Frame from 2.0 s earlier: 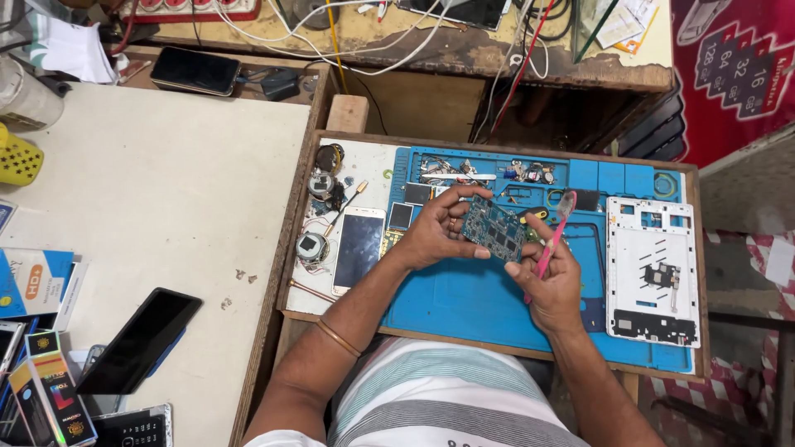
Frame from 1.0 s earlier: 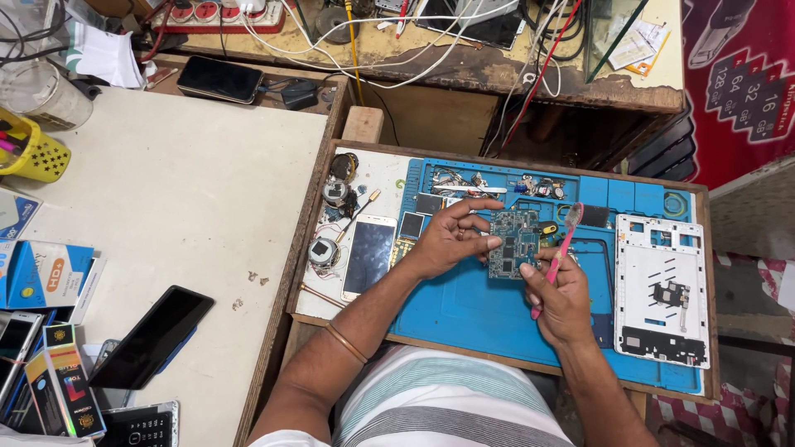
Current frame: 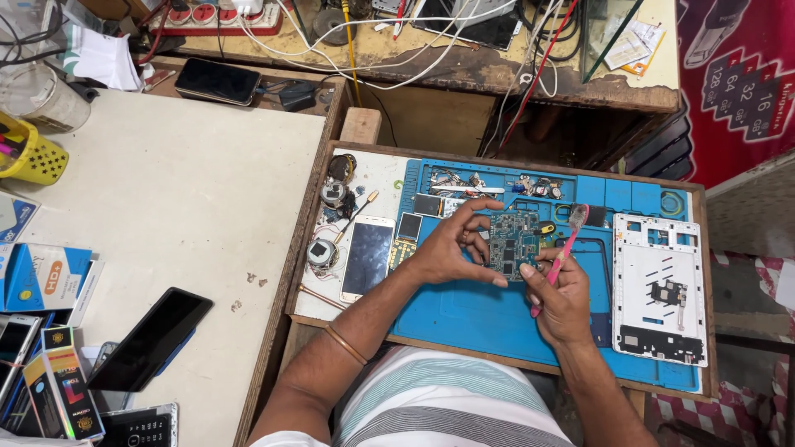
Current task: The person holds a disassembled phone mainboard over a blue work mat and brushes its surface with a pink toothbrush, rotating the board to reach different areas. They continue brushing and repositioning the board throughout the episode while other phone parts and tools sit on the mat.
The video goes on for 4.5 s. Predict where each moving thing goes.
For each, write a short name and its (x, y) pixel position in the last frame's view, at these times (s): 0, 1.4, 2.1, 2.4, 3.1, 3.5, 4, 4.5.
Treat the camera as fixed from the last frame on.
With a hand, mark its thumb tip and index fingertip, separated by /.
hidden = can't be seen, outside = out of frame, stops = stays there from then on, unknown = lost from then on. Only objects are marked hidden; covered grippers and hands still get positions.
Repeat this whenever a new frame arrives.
blue-green phone mainboard: (514, 246) (466, 272) (450, 283) (445, 285) (450, 285) (456, 288) (446, 309) (433, 322)
pink toothbrush: (559, 260) (523, 287) (512, 298) (507, 302) (514, 314) (518, 315) (508, 328) (498, 346)
left hand: (497, 285)/(501, 209) (446, 339)/(451, 223) (431, 357)/(436, 232) (421, 362)/(422, 233) (429, 362)/(414, 228) (433, 363)/(421, 232) (426, 384)/(412, 252) (403, 407)/(397, 262)
right hand: (527, 270)/(536, 258) (484, 301)/(493, 281) (471, 313)/(478, 290) (465, 318)/(475, 295) (473, 327)/(482, 294) (478, 332)/(488, 299) (470, 343)/(476, 314) (457, 359)/(464, 326)

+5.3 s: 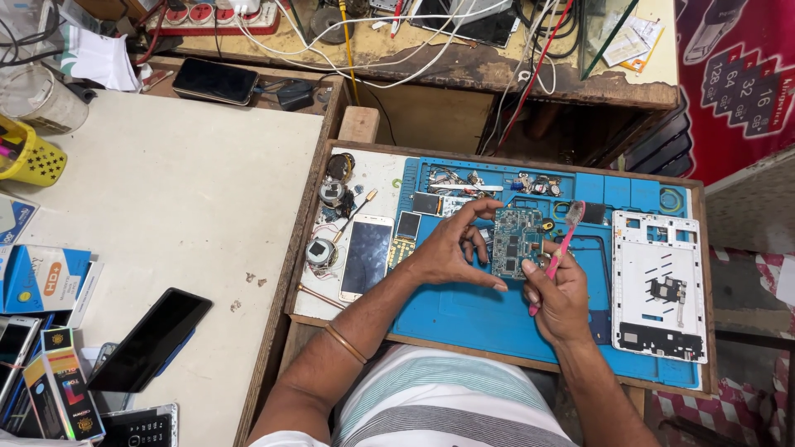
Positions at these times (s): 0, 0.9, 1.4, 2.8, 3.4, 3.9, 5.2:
blue-green phone mainboard: (517, 243) (512, 247) (510, 253) (517, 253) (511, 263) (504, 245) (478, 220)
left hand: (498, 291)/(499, 203) (499, 293)/(491, 205) (495, 281)/(497, 206) (477, 258)/(526, 214) (477, 264)/(535, 231) (472, 245)/(520, 202) (447, 222)/(493, 188)
right hand: (528, 265)/(529, 243) (529, 270)/(533, 245) (534, 273)/(533, 250) (547, 272)/(543, 244) (539, 278)/(537, 239) (539, 270)/(538, 236) (535, 267)/(530, 239)

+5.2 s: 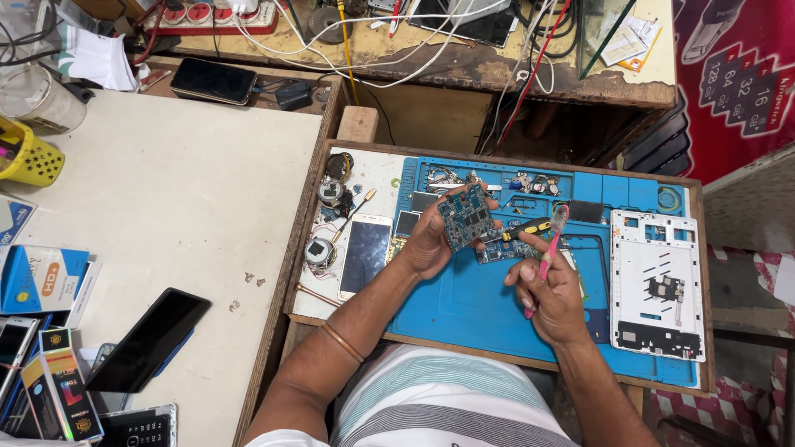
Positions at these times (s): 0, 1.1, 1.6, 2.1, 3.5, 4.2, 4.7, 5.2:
blue-green phone mainboard: (466, 219) (468, 248) (454, 248) (427, 238) (432, 273) (385, 239) (368, 240) (431, 218)
pink toothbrush: (547, 258) (500, 251) (478, 267) (457, 277) (467, 273) (492, 290) (473, 288) (518, 264)
left hand: (432, 221)/(482, 185) (451, 265)/(480, 193) (439, 287)/(461, 200) (414, 276)/(434, 191) (414, 318)/(442, 215) (324, 218)/(419, 199) (306, 206)/(398, 199) (387, 191)/(457, 186)
right hand: (526, 266)/(521, 237) (506, 270)/(506, 245) (485, 287)/(485, 262) (468, 301)/(467, 277) (472, 300)/(472, 274) (453, 305)/(473, 267) (424, 306)/(449, 261) (477, 285)/(497, 245)

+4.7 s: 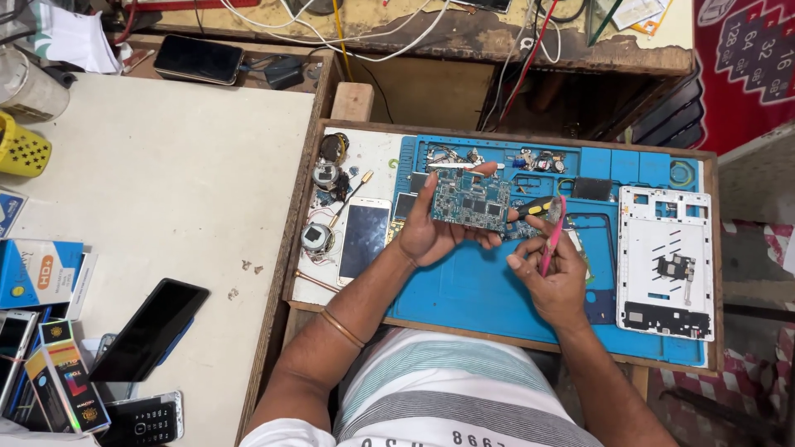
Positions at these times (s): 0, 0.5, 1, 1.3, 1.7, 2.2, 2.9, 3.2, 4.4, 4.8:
blue-green phone mainboard: (470, 200) (511, 181) (549, 201) (563, 194) (564, 193) (572, 191) (571, 189) (570, 188) (575, 190) (574, 194)
pink toothbrush: (553, 240) (583, 220) (601, 209) (606, 200) (604, 201) (614, 197) stops
left hand: (421, 172)/(490, 164) (475, 159)/(531, 153) (531, 166)/(572, 175) (547, 163)/(578, 172) (551, 160)/(576, 171) (560, 210)/(575, 162) (563, 211)/(574, 163) (565, 210)/(574, 162) (556, 178)/(580, 173) (553, 183)/(587, 170)
right hand: (509, 257)/(528, 218) (546, 240)/(562, 205) (555, 235)/(588, 188) (560, 225)/(590, 181) (561, 222)/(590, 179) (569, 220)/(593, 180) stops

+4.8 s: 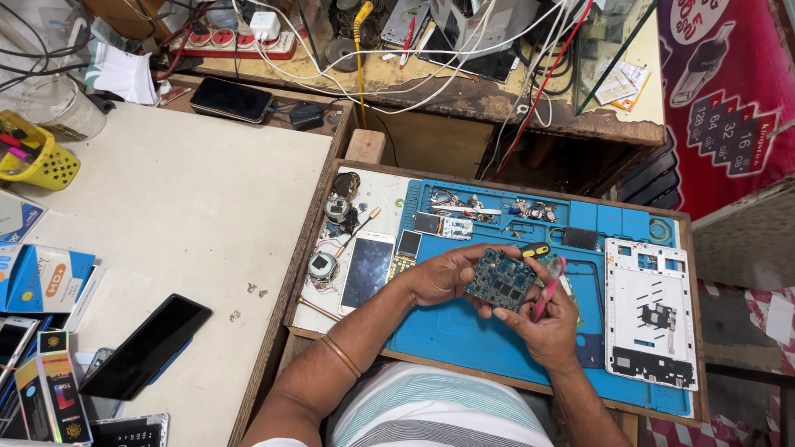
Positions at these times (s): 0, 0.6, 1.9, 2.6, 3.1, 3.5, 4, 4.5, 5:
blue-green phone mainboard: (501, 281) (500, 282) (515, 264) (518, 265) (515, 268) (517, 266) (522, 264) (541, 252) (538, 247)
pink toothbrush: (548, 291) (548, 289) (560, 278) (563, 277) (559, 278) (561, 277) (567, 274) (585, 269) (582, 265)
left hand: (467, 270)/(516, 253) (473, 254)/(518, 257) outside/(498, 431) unknown
right hand: (500, 311)/(526, 260) (502, 312)/(526, 261) (511, 298)/(541, 250) (516, 299)/(543, 250) (512, 300)/(539, 252) (514, 300)/(542, 253) (522, 296)/(548, 251) (537, 284)/(568, 243) (535, 278)/(564, 239)

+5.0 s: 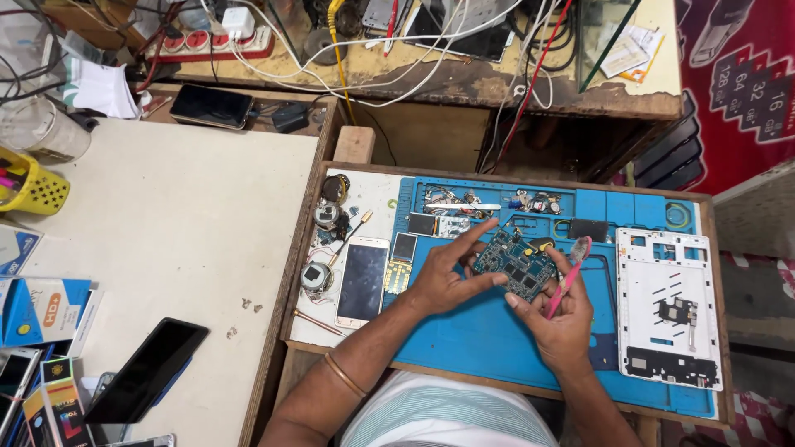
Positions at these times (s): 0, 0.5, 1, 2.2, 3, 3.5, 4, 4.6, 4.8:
blue-green phone mainboard: (514, 262) (530, 256) (532, 253) (535, 263) (534, 269) (528, 270) stops
pink toothbrush: (566, 281) (583, 275) (583, 276) (582, 280) (575, 282) stops
left hand: (501, 286)/(493, 222) (502, 266)/(494, 242) (500, 261)/(496, 238) (503, 270)/(499, 245) (516, 330)/(502, 239) (515, 320)/(496, 241) stops
right hand: (513, 298)/(547, 250) (525, 291)/(563, 247) (531, 290)/(562, 248) (529, 292)/(558, 254) (532, 292)/(554, 255) (536, 293)/(549, 262) stops

